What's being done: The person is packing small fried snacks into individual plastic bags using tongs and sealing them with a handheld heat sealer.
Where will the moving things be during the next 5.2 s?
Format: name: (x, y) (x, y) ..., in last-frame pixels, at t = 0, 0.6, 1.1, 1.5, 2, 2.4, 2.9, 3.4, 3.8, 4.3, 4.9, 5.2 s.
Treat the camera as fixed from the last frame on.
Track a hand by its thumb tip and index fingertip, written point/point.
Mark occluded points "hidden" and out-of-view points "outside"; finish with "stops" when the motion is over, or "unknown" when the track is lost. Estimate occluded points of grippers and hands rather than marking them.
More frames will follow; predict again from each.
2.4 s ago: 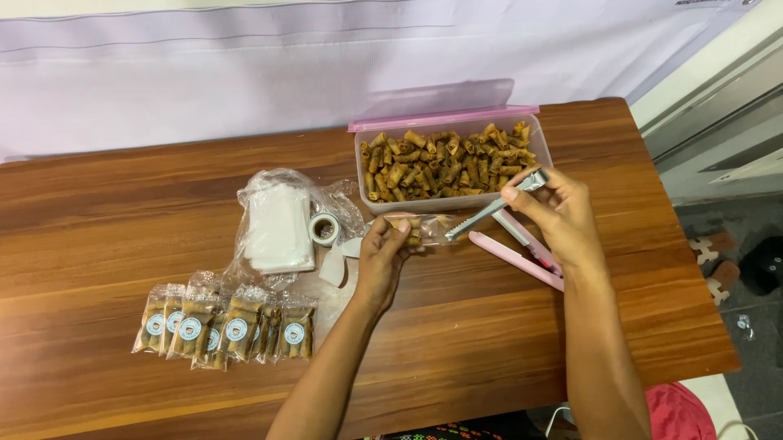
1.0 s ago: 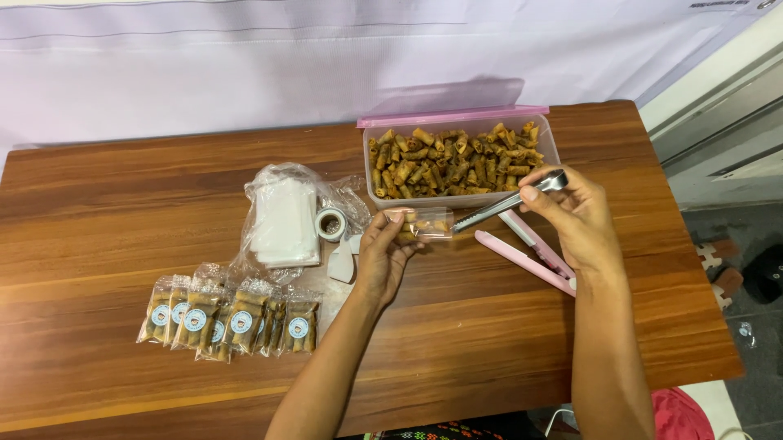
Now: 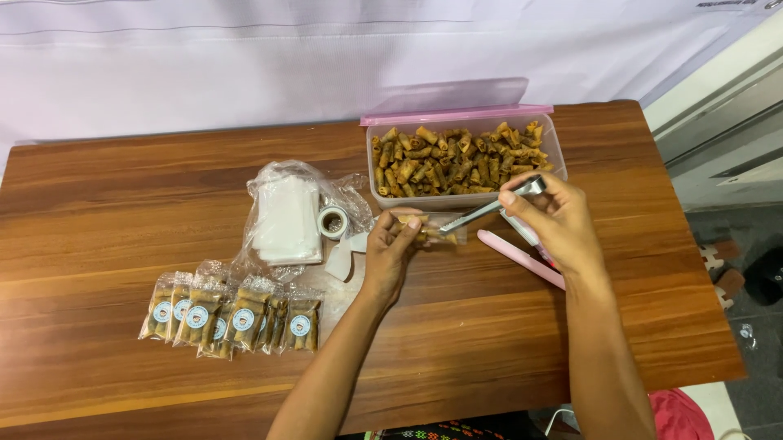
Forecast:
metal tongs: (492, 207) (479, 193) (466, 203) (470, 204) (503, 191) (590, 164) (581, 176) (578, 168) (574, 168) (582, 179) (564, 180) (585, 164)
small clear unlabelled snack bag: (431, 230) (411, 214) (405, 217) (408, 219) (417, 216) (429, 226) (430, 226) (430, 226) (430, 226) (430, 227) (429, 226) (423, 221)
left hand: (416, 220)/(416, 211) (397, 213)/(399, 207) (401, 214)/(393, 209) (411, 218)/(400, 208) (420, 226)/(405, 209) (439, 238)/(420, 216) (439, 236)/(421, 215) (438, 236)/(420, 215) (441, 236)/(422, 214) (438, 235)/(420, 215) (438, 235)/(420, 216) (428, 230)/(414, 212)
right hand: (503, 195)/(508, 183) (487, 187)/(496, 186) (475, 198)/(484, 193) (476, 196)/(483, 190) (513, 181)/(519, 176) (596, 156)/(612, 157) (585, 167)/(599, 169) (583, 164)/(590, 161) (572, 166)/(584, 167) (584, 168)/(601, 177) (546, 181)/(557, 170) (596, 163)/(608, 161)

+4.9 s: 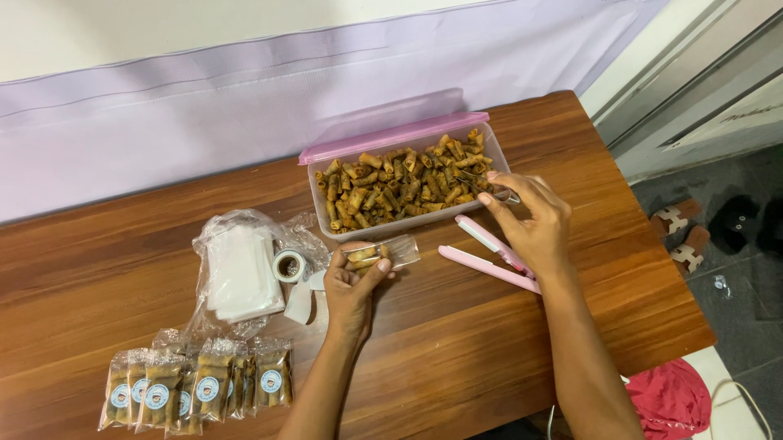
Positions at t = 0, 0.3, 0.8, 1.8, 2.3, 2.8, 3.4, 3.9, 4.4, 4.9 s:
metal tongs: (499, 191) (517, 171) (463, 207) (430, 235) (426, 238) (425, 239) (421, 241) (420, 237) (438, 233) (427, 233)
small clear unlabelled snack bag: (380, 254) (373, 251) (363, 246) (370, 251) (368, 257) (362, 258) (362, 262) (350, 257) (372, 263) (369, 263)
small fried snack roll: hidden (467, 172) (403, 220) (373, 257) hidden hidden hidden hidden hidden hidden
left hand: (390, 263)/(371, 245) (379, 260)/(364, 242) (361, 254)/(355, 238) (365, 253)/(360, 243) (380, 266)/(349, 244) (382, 267)/(347, 243) (386, 267)/(351, 252) (373, 260)/(339, 253) (368, 254)/(361, 243) (383, 267)/(363, 245)
right hand: (482, 194)/(490, 182) (527, 169)/(538, 165) (487, 198)/(487, 193) (439, 231)/(447, 220) (437, 233)/(440, 224) (436, 234)/(440, 227) (430, 237)/(434, 228) (434, 232)/(437, 221) (452, 224)/(456, 217) (442, 221)/(443, 219)

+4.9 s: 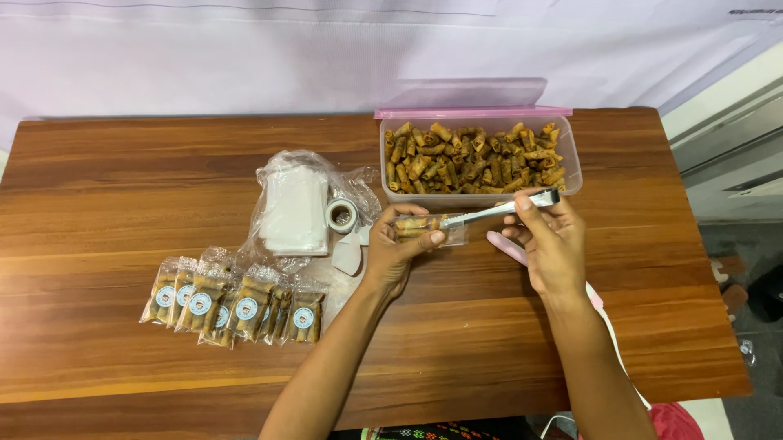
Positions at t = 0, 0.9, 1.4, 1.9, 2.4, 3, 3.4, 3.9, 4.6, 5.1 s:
metal tongs: (499, 209) (502, 214) (501, 211) (549, 174) (544, 171) (551, 175) stops
small clear unlabelled snack bag: (428, 229) (432, 238) (420, 232) (423, 229) (409, 224) (437, 232) (442, 246) (450, 246) (451, 241) (449, 256)
left hand: (443, 235)/(424, 211) (440, 225)/(435, 212) (445, 233)/(433, 212) (442, 232)/(432, 213) (423, 223)/(413, 207) (435, 228)/(429, 212) (437, 224)/(432, 218) (444, 223)/(430, 210) (443, 229)/(438, 227) (443, 230)/(438, 229)
right hand: (519, 200)/(517, 200) (517, 206)/(520, 200) (519, 205)/(519, 196) (566, 172)/(587, 173) (534, 183)/(554, 178) (458, 227)/(456, 221) (451, 235)/(454, 226) (455, 227)/(457, 220) (453, 227)/(456, 215) (459, 233)/(464, 227)

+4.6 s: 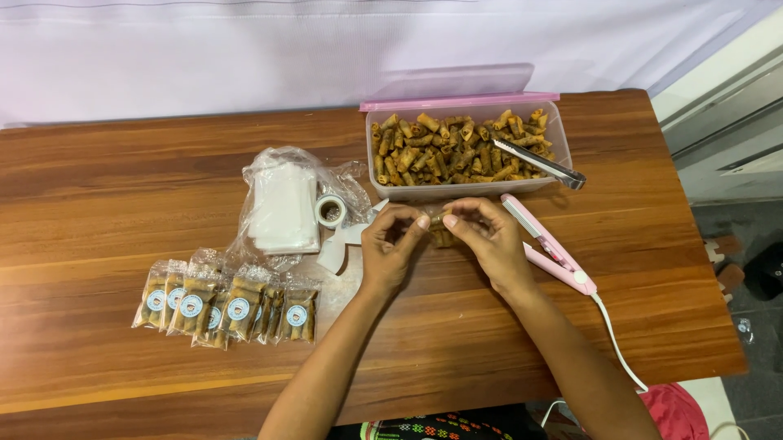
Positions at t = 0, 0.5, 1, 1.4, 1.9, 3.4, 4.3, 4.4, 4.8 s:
small clear unlabelled snack bag: (440, 232) (438, 247) (436, 248) (434, 246) (442, 248) (433, 249) (442, 250) stops
pink handheld heat sealer: (548, 251) (548, 251) (548, 251) (548, 251) (548, 251) (503, 258) stops
left hand: (431, 220)/(426, 218) (431, 222)/(427, 221) (420, 216)/(418, 211) (425, 219)/(425, 211) (433, 221)/(435, 215) (437, 222)/(430, 215) (445, 230)/(442, 224) stops
right hand: (441, 218)/(444, 206) (447, 224)/(452, 218) (446, 219)/(451, 214) (446, 218)/(449, 215) (475, 234)/(480, 215) (482, 272)/(485, 241) (484, 262)/(489, 243) stops

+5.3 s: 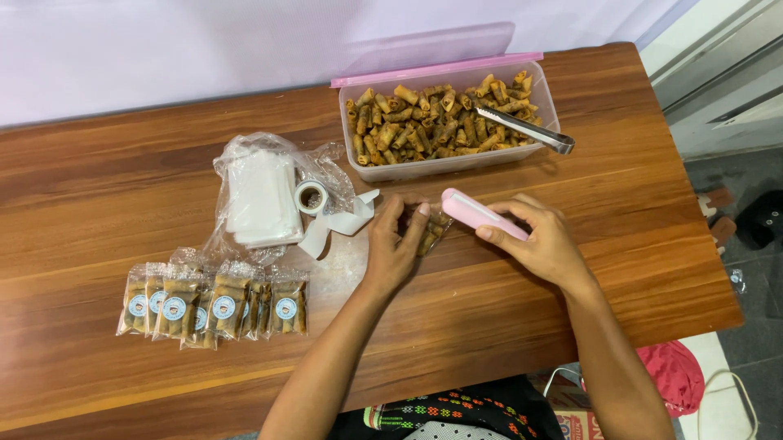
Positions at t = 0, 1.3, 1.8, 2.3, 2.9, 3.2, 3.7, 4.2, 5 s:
small clear unlabelled snack bag: (429, 227) (427, 210) (433, 215) (427, 209) (431, 213) (435, 210) (424, 217) stops
pink handheld heat sealer: (495, 224) (531, 222) (531, 222) (518, 217) (529, 214) (508, 233) (497, 232) stops
left hand: (423, 206)/(425, 199) (453, 226)/(446, 221) (434, 215)/(424, 198) (429, 210)/(418, 198) (434, 212)/(422, 200) (439, 212)/(424, 198) (447, 217)/(429, 198) stops
right hand: (480, 233)/(486, 210) (450, 203)/(443, 202) (459, 201)/(451, 203) (489, 231)/(531, 181) (507, 225)/(530, 196) (493, 254)/(499, 216) (481, 246)/(488, 218) (484, 243)/(488, 222) (484, 240)/(487, 223)

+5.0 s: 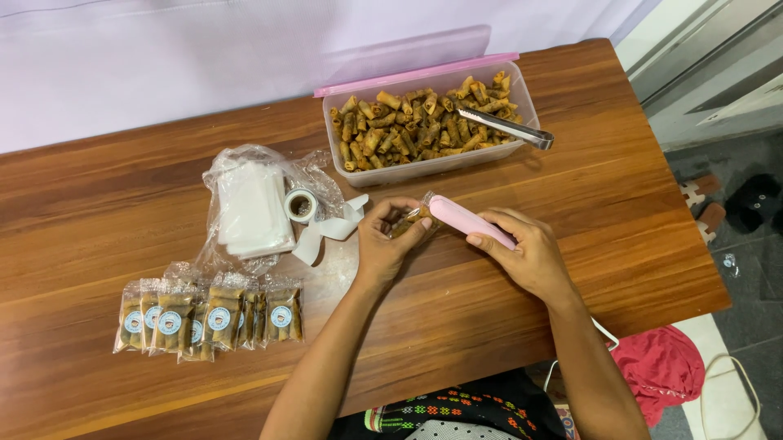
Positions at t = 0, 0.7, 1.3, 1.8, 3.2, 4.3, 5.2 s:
small clear unlabelled snack bag: (411, 219) (413, 226) (417, 227) (417, 228) (415, 218) (394, 271) (394, 271)
pink handheld heat sealer: (483, 229) (477, 227) (477, 226) (478, 225) (530, 229) stops
left hand: (431, 219)/(415, 201) (437, 222)/(418, 203) (436, 224)/(417, 211) (434, 227)/(417, 212) (422, 210)/(404, 197) (317, 224)/(310, 219) (301, 214)/(304, 206)
right hand: (472, 236)/(474, 220) (464, 240)/(468, 216) (466, 237)/(470, 217) (466, 237)/(473, 215) (428, 226)/(430, 179) (366, 227)/(362, 215) (312, 220)/(306, 198)

